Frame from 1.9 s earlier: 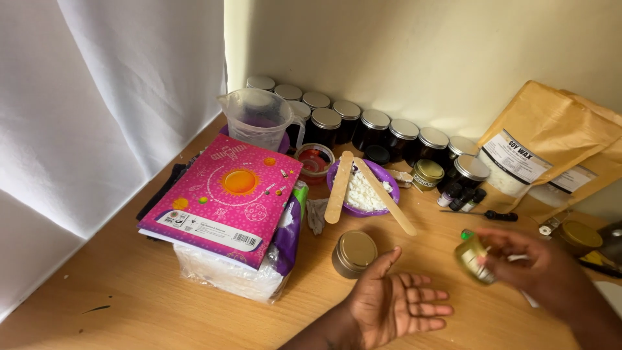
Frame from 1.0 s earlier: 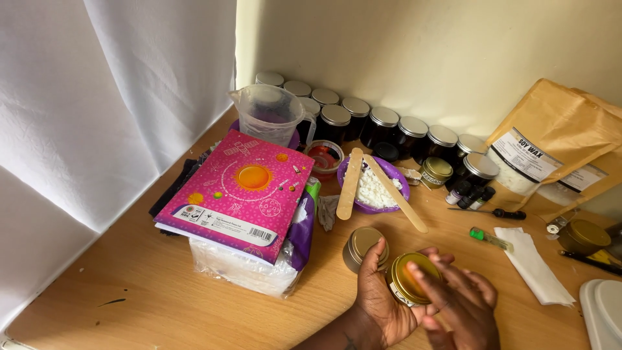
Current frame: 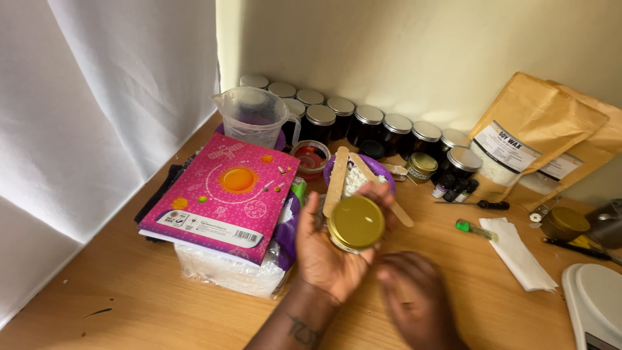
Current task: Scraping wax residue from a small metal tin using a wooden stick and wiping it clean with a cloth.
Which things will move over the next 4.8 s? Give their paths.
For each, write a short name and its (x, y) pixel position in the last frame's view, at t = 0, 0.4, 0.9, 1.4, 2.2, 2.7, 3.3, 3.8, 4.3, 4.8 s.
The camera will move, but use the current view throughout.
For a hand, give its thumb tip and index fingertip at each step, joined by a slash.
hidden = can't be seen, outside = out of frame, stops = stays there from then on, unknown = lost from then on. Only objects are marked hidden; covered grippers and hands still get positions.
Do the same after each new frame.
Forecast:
gold tin labeled Lavender: (356, 225) (321, 205) (328, 208) (328, 210) (382, 255) (387, 266) (384, 267) (380, 258) stops
crumpled white cloth: hidden hidden hidden hidden (457, 241) (434, 246) (402, 251) (426, 262) (437, 285) (438, 262)
left hand: (313, 191)/(370, 185) (275, 189)/(331, 174) (279, 191)/(339, 176) (283, 190)/(341, 179) (355, 224)/(390, 232) (365, 231)/(406, 242) (383, 229)/(402, 241) (365, 222)/(399, 233) (363, 220)/(400, 231) (373, 222)/(399, 232)
right hand: (381, 272)/(376, 271) (280, 294)/(273, 271) (267, 312)/(260, 292) (328, 269)/(316, 247) (472, 256)/(476, 253) (447, 270)/(450, 256) (407, 279)/(390, 256) (442, 272)/(436, 243) (435, 260)/(426, 260) (431, 267)/(451, 248)

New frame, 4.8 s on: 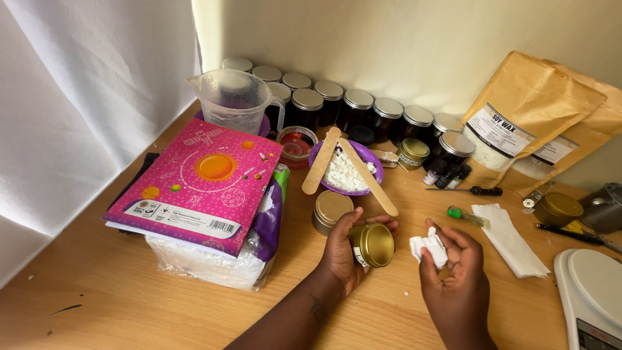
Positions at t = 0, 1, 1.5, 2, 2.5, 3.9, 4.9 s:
gold tin labeled Lavender: (371, 245) (377, 258) (369, 245) (371, 248) (376, 252) (377, 251) (384, 260)
crumpled white cloth: (429, 248) (385, 239) (387, 263) (422, 256) (422, 258) (430, 240) (427, 247)
left hand: (361, 208)/(389, 219) (379, 217)/(400, 230) (358, 205)/(390, 225) (354, 207)/(389, 227) (360, 208)/(397, 232) (361, 207)/(402, 232) (383, 220)/(409, 240)
right hand: (422, 254)/(442, 234) (396, 257)/(389, 235) (401, 278)/(380, 279) (435, 245)/(430, 237) (438, 241)/(433, 234) (441, 244)/(445, 245) (426, 245)/(430, 257)

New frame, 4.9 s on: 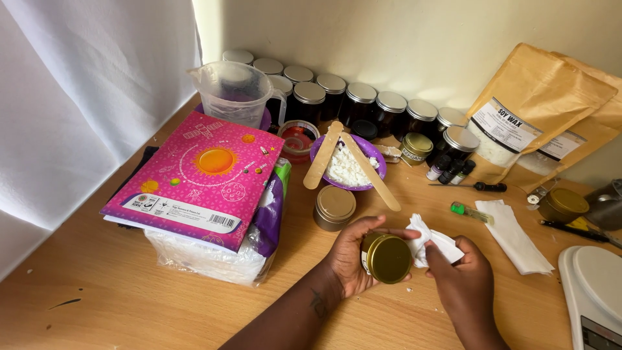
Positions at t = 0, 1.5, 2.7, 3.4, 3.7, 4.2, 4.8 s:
gold tin labeled Lavender: (386, 258) (365, 253) (375, 259) (377, 243) (376, 240) (384, 236) (390, 234)
crumpled white cloth: (430, 244) (371, 237) (386, 247) (408, 266) (412, 281) (450, 245) (427, 242)
left hand: (385, 216)/(412, 237) (360, 198)/(400, 219) (363, 200)/(395, 238) (362, 198)/(396, 216) (344, 199)/(389, 220) (371, 215)/(395, 211) (376, 209)/(391, 215)
right hand: (428, 243)/(433, 254) (365, 276)/(373, 226) (386, 262)/(378, 235) (409, 256)/(415, 277) (425, 260)/(413, 245) (452, 250)/(461, 236) (430, 254)/(423, 238)

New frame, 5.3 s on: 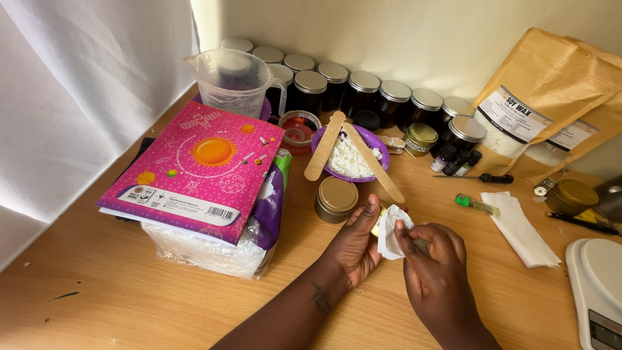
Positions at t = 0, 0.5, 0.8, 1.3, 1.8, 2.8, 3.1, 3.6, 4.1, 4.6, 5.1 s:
gold tin labeled Lavender: (382, 222) (391, 217) (386, 219) (386, 225) (396, 230) (391, 221) (416, 228) (410, 222) (404, 221) (417, 229) (407, 236)
crumpled white cloth: (393, 233) (396, 243) (401, 256) (404, 249) (410, 255) (415, 259) (405, 265) (428, 264) (444, 237) (421, 263) (415, 333)
left hand: (375, 197)/(386, 204) (374, 197)/(395, 210) (360, 191)/(395, 204) (373, 196)/(400, 210) (389, 202)/(402, 216) (366, 190)/(417, 211) (387, 207)/(424, 241) (398, 208)/(412, 210) (387, 206)/(400, 205) (416, 248)/(416, 204) (405, 256)/(412, 193)
right hand: (410, 252)/(398, 221) (413, 255)/(392, 236) (430, 260)/(404, 246) (426, 252)/(416, 229) (421, 249)/(422, 245) (418, 244)/(416, 219) (415, 247)/(410, 220) (424, 234)/(419, 223) (464, 234)/(479, 211) (441, 240)/(435, 224) (425, 247)/(425, 218)

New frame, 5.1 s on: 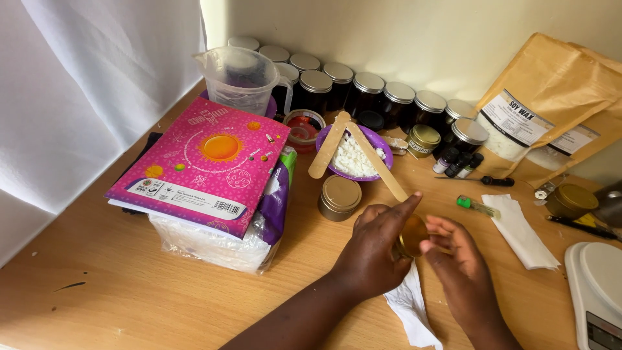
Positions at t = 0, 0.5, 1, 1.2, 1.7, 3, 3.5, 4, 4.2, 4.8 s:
gold tin labeled Lavender: (410, 236) (412, 246) (419, 247) (423, 250) (420, 253) (425, 275) (422, 283) (427, 265) (428, 267) (419, 271)
left hand: (407, 255)/(416, 193) (420, 271)/(409, 246) (429, 271)/(422, 246) (437, 277)/(432, 253) (436, 285)/(427, 254) (425, 299)/(430, 276) (424, 311)/(433, 284) (426, 302)/(430, 255) (432, 305)/(426, 263) (433, 317)/(428, 292)
right hand: (427, 247)/(428, 219) (405, 262)/(415, 218) (404, 262)/(449, 216) (405, 264)/(448, 222) (410, 269)/(439, 231) (406, 275)/(412, 251) (404, 285)/(403, 261) (421, 260)/(421, 238) (416, 250)/(420, 240) (412, 257)/(403, 252)

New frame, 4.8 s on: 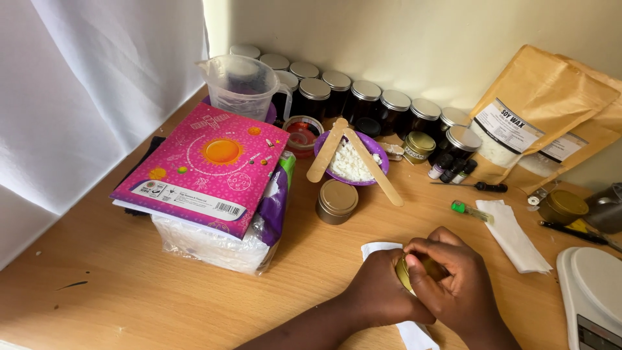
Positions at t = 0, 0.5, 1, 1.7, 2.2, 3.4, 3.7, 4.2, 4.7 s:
gold tin labeled Lavender: (416, 272) (421, 270) (392, 225) (413, 241) (437, 247) (384, 242) (386, 243) (381, 241) (378, 234)
crumpled white cloth: (415, 333) (415, 333) (404, 305) (433, 280) (421, 275) (380, 267) (382, 269) (379, 268) (377, 263)
folded white paper towel: (512, 237) (512, 237) (512, 237) (512, 237) (512, 237) (509, 227) (518, 230) (554, 228) (455, 242)
left hand: (429, 316)/(424, 293) (436, 307)/(431, 272) (424, 242)/(403, 221) (442, 272)/(403, 202) (370, 216)/(411, 230) (368, 215)/(385, 217) (375, 214)/(388, 214) (367, 212)/(380, 212) (349, 210)/(392, 213)
right hand: (409, 259)/(400, 254) (480, 257)/(439, 234) (404, 262)/(420, 278) (463, 234)/(438, 224) (471, 244)/(429, 226) (512, 245)/(536, 248) (532, 243)/(546, 243) (536, 231)/(546, 238) (507, 229)/(495, 235)

